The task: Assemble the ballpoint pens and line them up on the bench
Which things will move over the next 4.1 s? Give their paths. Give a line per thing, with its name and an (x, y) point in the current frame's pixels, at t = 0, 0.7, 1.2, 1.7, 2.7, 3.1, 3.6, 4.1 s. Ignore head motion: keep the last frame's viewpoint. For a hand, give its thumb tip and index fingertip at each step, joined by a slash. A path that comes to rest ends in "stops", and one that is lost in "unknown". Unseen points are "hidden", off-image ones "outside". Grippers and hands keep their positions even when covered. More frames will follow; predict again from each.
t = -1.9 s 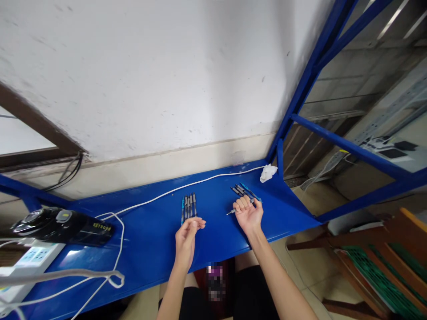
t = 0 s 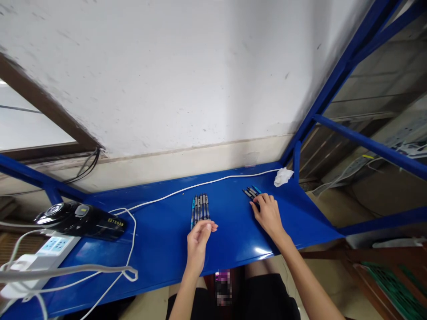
black ballpoint pen with grey grip: (251, 198) (241, 195) (211, 180) (213, 182) (213, 186) (212, 185) (212, 186) (209, 183)
left hand: (209, 225)/(213, 224) (208, 223)/(213, 222) (209, 178)/(209, 175) (210, 182)/(211, 180) (212, 184)/(210, 178) (211, 183)/(210, 183) (208, 181)/(206, 186) (199, 178)/(199, 180)
right hand: (253, 202)/(255, 202) (244, 199)/(241, 196) (212, 184)/(212, 187) (216, 188)/(213, 193) (215, 191)/(212, 189) (216, 190)/(214, 189) (217, 189)/(216, 190) (217, 187)/(214, 185)

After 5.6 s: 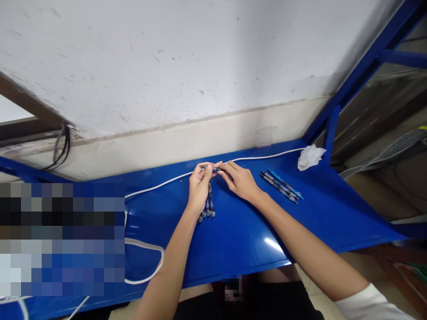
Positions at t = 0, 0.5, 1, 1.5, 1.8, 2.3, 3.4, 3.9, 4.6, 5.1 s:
black ballpoint pen with grey grip: (215, 168) (216, 168) (217, 168) (217, 169) (217, 169) (216, 168) (215, 167) (229, 167) (244, 171) (239, 165)
left hand: (212, 165)/(215, 166) (215, 168)/(216, 165) (216, 170)/(215, 163) (216, 170)/(215, 164) (216, 170)/(215, 163) (213, 168)/(212, 163) (215, 168)/(215, 166) (194, 161)/(204, 161) (184, 161)/(197, 164) (176, 160)/(189, 164)
right hand: (220, 173)/(216, 168) (220, 173)/(220, 173) (220, 174)/(218, 170) (219, 174)/(219, 171) (219, 174)/(219, 172) (220, 173)/(217, 171) (220, 169)/(220, 177) (236, 152)/(235, 158) (257, 149)/(257, 166) (249, 148)/(248, 161)

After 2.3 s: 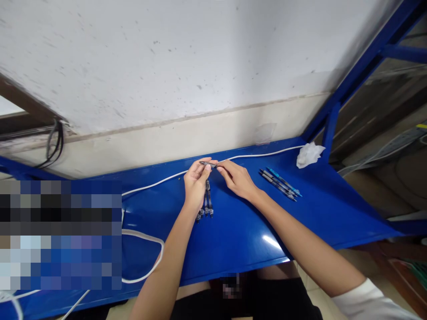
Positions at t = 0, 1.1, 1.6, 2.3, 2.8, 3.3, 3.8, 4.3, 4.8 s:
black ballpoint pen with grey grip: (214, 165) (214, 165) (228, 164) (243, 169) (238, 163) (219, 188) (210, 197) stops
black ballpoint pen with grey grip: (277, 186) (277, 186) (277, 186) (277, 186) (277, 186) (277, 186) (277, 186) (272, 183) (245, 164)
left hand: (211, 165)/(210, 160) (213, 166)/(213, 164) (192, 158)/(202, 158) (182, 158)/(195, 161) (173, 157)/(187, 161) (158, 158)/(173, 162) (167, 158)/(181, 162) (171, 157)/(183, 162) (176, 158)/(187, 162)
right hand: (218, 171)/(215, 168) (219, 166)/(218, 174) (234, 149)/(233, 156) (256, 146)/(256, 163) (248, 145)/(247, 159) (210, 200)/(211, 187) (209, 217)/(207, 199) (269, 187)/(272, 184) (249, 169)/(244, 164)

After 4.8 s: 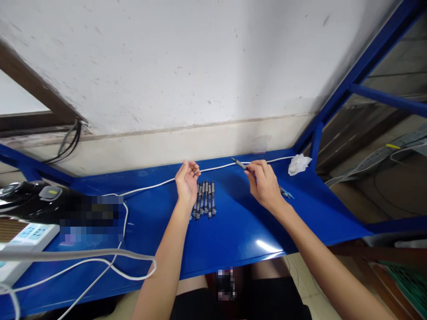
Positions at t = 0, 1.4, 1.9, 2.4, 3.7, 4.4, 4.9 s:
black ballpoint pen with grey grip: (246, 168) (222, 170) (221, 170) (220, 172) (216, 167) (217, 169) (221, 171)
left hand: (186, 160)/(194, 165) (219, 169)/(217, 165) (219, 167)/(214, 173) (217, 167)/(213, 173) (202, 162)/(203, 166) (210, 164)/(208, 167) (217, 166)/(214, 168)
right hand: (248, 173)/(244, 168) (222, 177)/(219, 177) (223, 175)/(222, 174) (223, 175)/(220, 173) (226, 172)/(224, 170) (225, 174)/(222, 173) (225, 175)/(226, 175)

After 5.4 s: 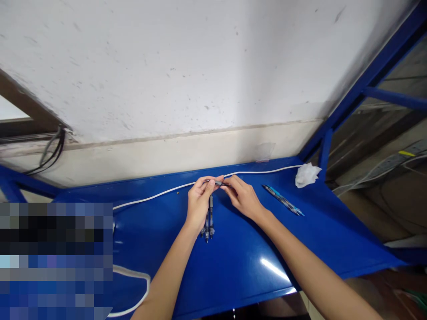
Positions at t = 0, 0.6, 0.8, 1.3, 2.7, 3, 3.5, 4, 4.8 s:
black ballpoint pen with grey grip: (217, 183) (219, 185) (218, 183) (220, 184) (224, 182) (228, 178) (253, 180) (251, 180) (234, 174)
left hand: (214, 181)/(216, 181) (215, 182)/(215, 177) (215, 182)/(214, 175) (214, 181)/(214, 179) (209, 179)/(209, 177) (214, 182)/(212, 178) (202, 178)/(204, 178) (200, 178)/(203, 179) (190, 176)/(194, 179)
right hand: (223, 189)/(220, 185) (222, 191)/(219, 191) (223, 190)/(222, 188) (222, 190)/(222, 187) (230, 179)/(230, 188) (235, 172)/(236, 179) (265, 160)/(259, 176) (272, 164)/(267, 180) (246, 165)/(236, 171)

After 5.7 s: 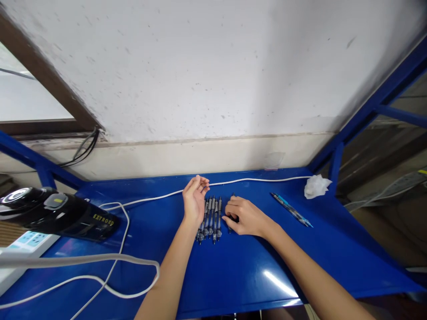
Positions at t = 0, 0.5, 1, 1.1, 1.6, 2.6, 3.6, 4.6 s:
black ballpoint pen with grey grip: (231, 213) (223, 219) stops
black ballpoint pen with grey grip: (290, 210) (290, 210) (288, 207) (287, 206) (273, 203) (230, 188) stops
left hand: (200, 177)/(202, 181) (201, 176)/(203, 181) (201, 177)/(203, 182) (201, 177)/(203, 182) (201, 177)/(204, 181) (223, 184)/(222, 183) (227, 185)/(224, 188) (225, 183)/(222, 190)
right hand: (225, 218)/(233, 222) (226, 226)/(220, 223) (274, 200)/(274, 199) (284, 206)/(285, 204) (277, 210)/(275, 205) (232, 195)/(227, 196) (231, 195)/(228, 193) (233, 193)/(230, 194)

